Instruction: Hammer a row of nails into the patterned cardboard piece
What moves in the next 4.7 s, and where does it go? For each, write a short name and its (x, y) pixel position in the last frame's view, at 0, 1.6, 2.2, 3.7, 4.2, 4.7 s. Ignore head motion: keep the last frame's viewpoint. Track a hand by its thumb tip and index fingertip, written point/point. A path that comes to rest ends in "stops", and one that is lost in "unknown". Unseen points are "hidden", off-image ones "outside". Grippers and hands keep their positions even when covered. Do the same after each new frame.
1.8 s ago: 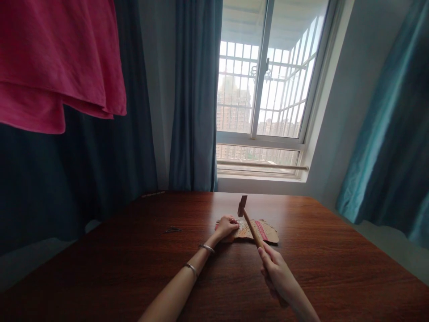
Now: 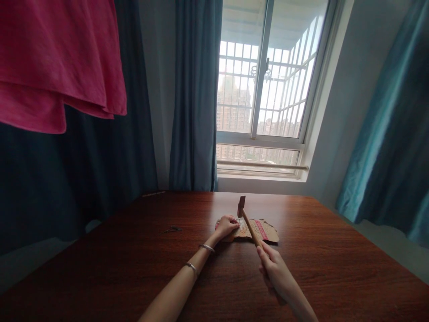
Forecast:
wooden-handled hammer: (252, 233) (253, 232) (272, 233) (291, 244) (296, 254) (296, 254)
left hand: (240, 225)/(238, 227) (240, 225)/(238, 226) (238, 226)/(238, 225) (239, 230)/(237, 214) unknown
right hand: (256, 246)/(252, 242) (257, 247)/(253, 242) (275, 251)/(276, 243) (298, 263)/(304, 265) (282, 240)/(284, 237) (252, 230)/(250, 229)

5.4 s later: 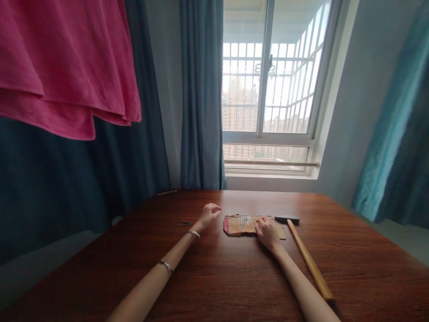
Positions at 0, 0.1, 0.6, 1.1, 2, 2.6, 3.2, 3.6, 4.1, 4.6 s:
small metal nail: hidden hidden hidden hidden (184, 216) (237, 214) (247, 222) (252, 219) (248, 217) (247, 218)
left hand: (219, 212)/(221, 210) (205, 211)/(208, 210) (173, 227)/(174, 228) (173, 228)/(177, 229) (179, 220)/(179, 222) (235, 218)/(235, 219) (247, 225)/(248, 226) (242, 225)/(241, 211) (244, 223)/(243, 206) (245, 221)/(245, 209)
right hand: (258, 224)/(256, 225) (258, 224)/(256, 223) (258, 223)/(256, 225) (258, 224)/(256, 225) (259, 226)/(256, 226) (261, 223)/(257, 222) (250, 223)/(248, 223) (256, 216)/(254, 216) (250, 215)/(248, 215) (250, 216)/(247, 217)

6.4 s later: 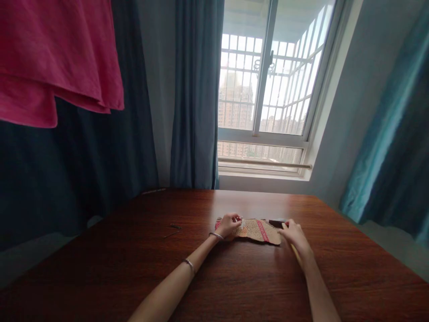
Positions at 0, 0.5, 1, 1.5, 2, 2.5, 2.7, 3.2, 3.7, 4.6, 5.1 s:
wooden-handled hammer: (295, 250) (295, 251) (289, 243) (282, 235) (265, 237) (260, 238) (260, 238) (260, 238) (260, 237) (260, 237) (271, 236)
right hand: (279, 229)/(282, 225) (291, 247)/(298, 247) unknown

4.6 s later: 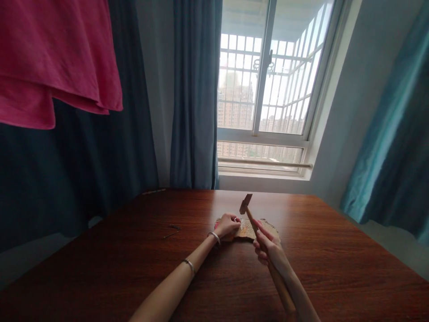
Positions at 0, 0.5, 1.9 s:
wooden-handled hammer: (259, 237) (270, 236) (258, 237)
right hand: (257, 231)/(254, 221) (269, 232)/(266, 225) (254, 240)/(257, 229)

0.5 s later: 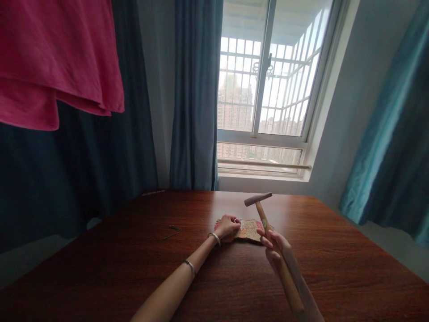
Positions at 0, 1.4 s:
wooden-handled hammer: (270, 237) (258, 238)
right hand: (269, 232)/(266, 226) (255, 240)/(258, 229)

